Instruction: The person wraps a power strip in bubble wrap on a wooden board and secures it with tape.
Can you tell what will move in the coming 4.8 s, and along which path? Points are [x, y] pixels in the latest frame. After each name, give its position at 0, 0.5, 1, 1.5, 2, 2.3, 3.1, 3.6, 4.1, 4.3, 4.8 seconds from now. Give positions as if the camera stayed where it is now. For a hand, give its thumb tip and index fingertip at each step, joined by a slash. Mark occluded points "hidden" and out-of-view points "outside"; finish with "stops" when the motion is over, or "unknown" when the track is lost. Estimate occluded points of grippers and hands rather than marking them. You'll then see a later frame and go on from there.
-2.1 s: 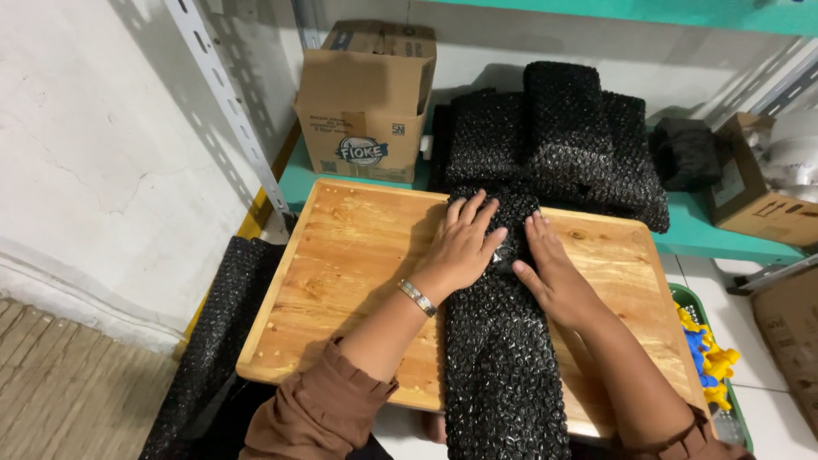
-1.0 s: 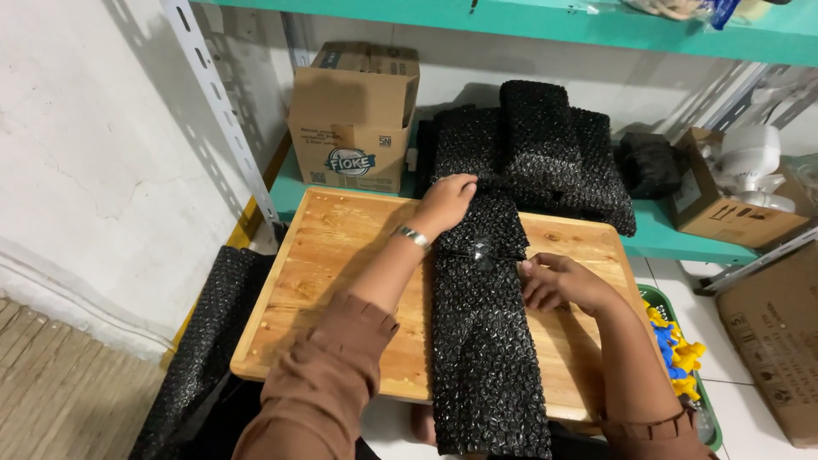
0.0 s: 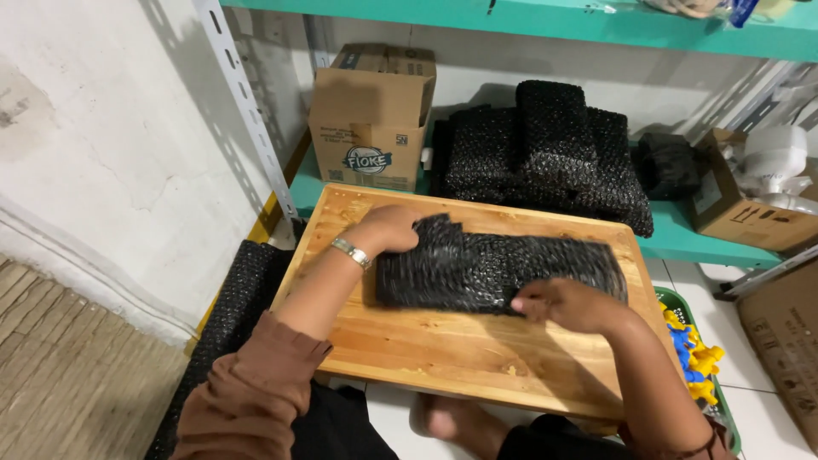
black bubble-wrapped power strip: [498, 271] [467, 299] [471, 290] [480, 271] [480, 279] [482, 287] [476, 310] stops
left hand: [409, 235]/[429, 223] [480, 235]/[452, 224] [458, 232]/[451, 241] [458, 201]/[440, 209] [461, 227]/[453, 224] [464, 222]/[461, 210] [439, 257]/[448, 249] [423, 269]/[441, 275] [505, 241]/[491, 214] [483, 260]/[464, 229] [471, 261]/[454, 229]
right hand: [514, 305]/[514, 303] [500, 252]/[509, 237] [511, 233]/[526, 238] [497, 230]/[500, 218] [510, 241]/[507, 222] [511, 243]/[513, 227] [519, 271]/[515, 256] [518, 293]/[503, 288] [509, 289]/[504, 297] [495, 253]/[485, 260] [480, 273]/[481, 243]

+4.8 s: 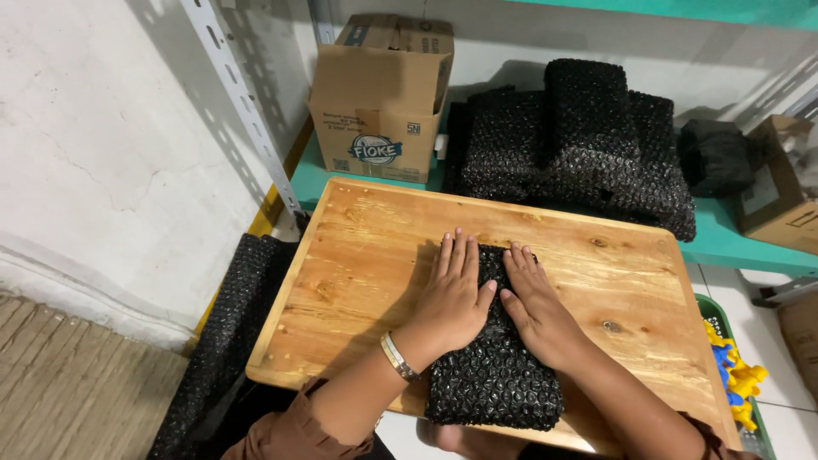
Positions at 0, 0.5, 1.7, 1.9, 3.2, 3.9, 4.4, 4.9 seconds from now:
black bubble-wrapped power strip: [495, 335] [494, 335] [509, 266] stops
left hand: [492, 282]/[472, 241] [484, 282]/[459, 245] [478, 228]/[456, 207] [483, 218]/[450, 183] [502, 222]/[480, 193] [495, 219]/[472, 193] stops
right hand: [502, 294]/[504, 255] [511, 298]/[511, 258] [536, 236]/[540, 213] [537, 235]/[540, 212] [516, 233]/[522, 208] [533, 233]/[534, 210] [536, 235]/[537, 209] [520, 236]/[521, 209]

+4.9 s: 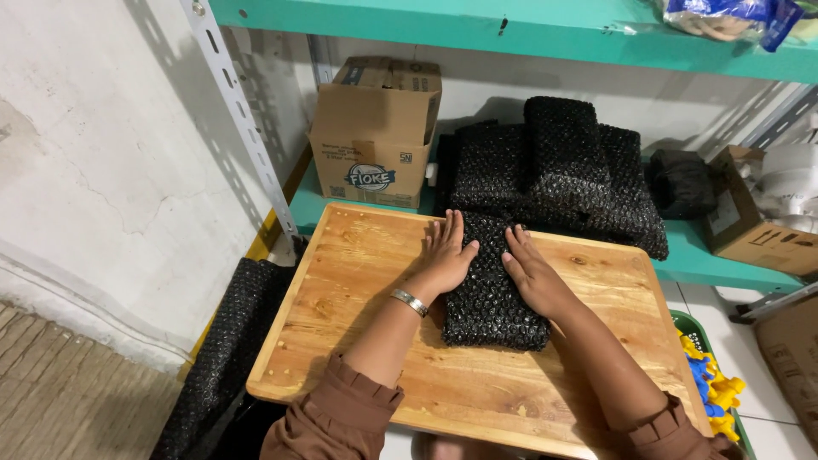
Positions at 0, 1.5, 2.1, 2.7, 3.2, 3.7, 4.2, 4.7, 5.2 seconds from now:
left hand: [477, 242]/[458, 213] [482, 243]/[466, 215] [475, 241]/[460, 213] [471, 241]/[454, 218] [473, 245]/[454, 218] [498, 244]/[482, 216] [485, 248]/[464, 219] [474, 251]/[457, 222] [462, 252]/[452, 232]
right hand: [504, 255]/[505, 230] [510, 247]/[511, 225] [514, 256]/[518, 230] [514, 254]/[519, 224] [497, 269]/[501, 236] [510, 259]/[502, 237] [510, 266]/[514, 240] [524, 263]/[517, 244] [520, 266]/[518, 244]

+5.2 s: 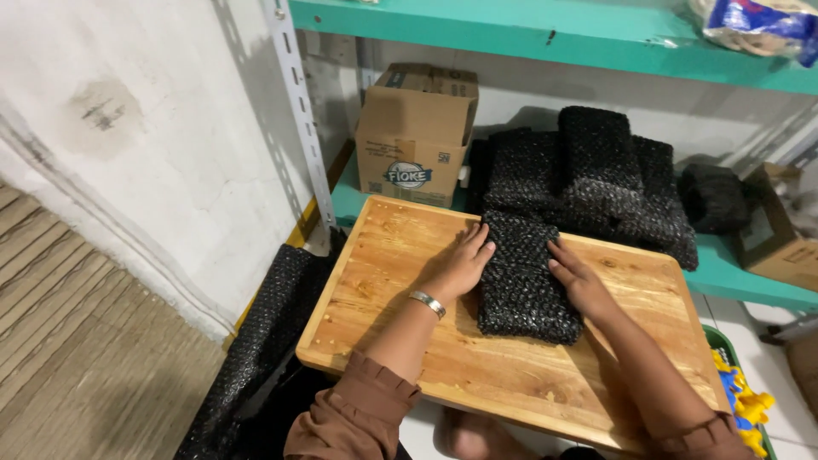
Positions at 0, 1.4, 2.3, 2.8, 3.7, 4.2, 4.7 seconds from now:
piece of clear tape: hidden [377, 84] [560, 206] [538, 250] [530, 260] stops
left hand: [496, 242]/[486, 225] [368, 97]/[373, 104] [522, 245]/[517, 252] [516, 251]/[518, 257] [525, 258]/[516, 255] [525, 261]/[518, 257] [524, 257]/[508, 244]
right hand: [549, 262]/[547, 242] [384, 94]/[383, 95] [571, 224]/[559, 214] [552, 251]/[541, 259] [530, 263]/[529, 271] [532, 266]/[539, 281] [531, 268]/[542, 260]

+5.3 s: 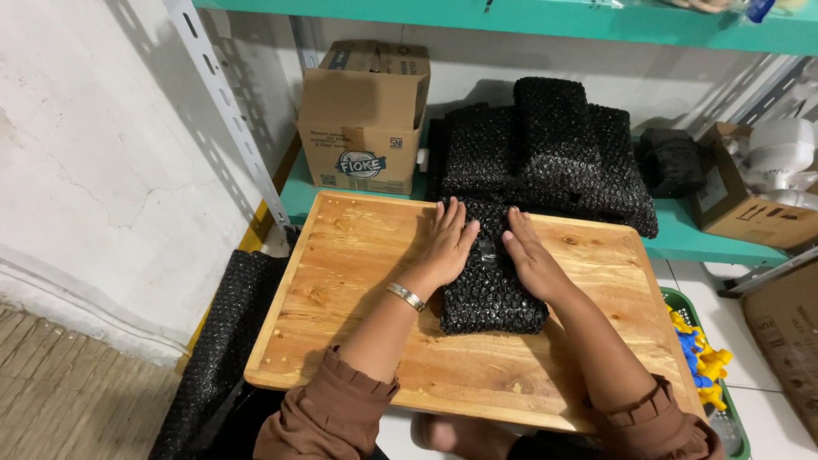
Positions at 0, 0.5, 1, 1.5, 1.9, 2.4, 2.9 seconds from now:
black bubble-wrapped power strip: [491, 268] [491, 268] [487, 265] [507, 236] [540, 202] [470, 213] [481, 225]
piece of clear tape: [489, 257] [489, 257] [485, 251] [501, 225] hidden hidden hidden
left hand: [478, 220]/[462, 208] [470, 236]/[455, 208] [464, 242]/[431, 246] [469, 220]/[442, 223] [513, 232]/[495, 188] [465, 204]/[473, 202] [458, 207]/[472, 214]
right hand: [503, 234]/[506, 210] [501, 240]/[503, 220] [515, 246]/[528, 258] [526, 226]/[536, 215] [534, 222]/[584, 199] [497, 245]/[497, 213] [515, 235]/[521, 222]

